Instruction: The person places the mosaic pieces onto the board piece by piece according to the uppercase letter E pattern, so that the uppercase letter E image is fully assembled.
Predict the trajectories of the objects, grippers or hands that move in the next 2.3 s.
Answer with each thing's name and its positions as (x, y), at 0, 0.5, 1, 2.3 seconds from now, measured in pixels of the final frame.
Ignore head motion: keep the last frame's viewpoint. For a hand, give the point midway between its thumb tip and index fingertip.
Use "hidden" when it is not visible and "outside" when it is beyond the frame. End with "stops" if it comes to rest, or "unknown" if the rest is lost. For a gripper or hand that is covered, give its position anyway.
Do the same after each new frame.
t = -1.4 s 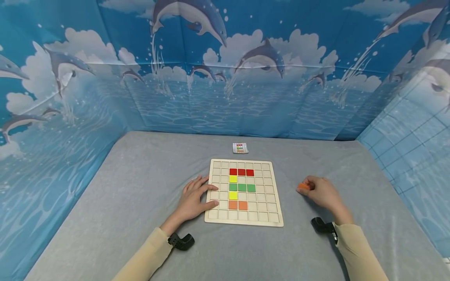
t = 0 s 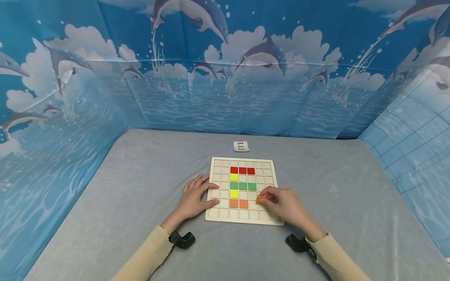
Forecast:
orange square mosaic tile: (260, 199) (254, 203) stops

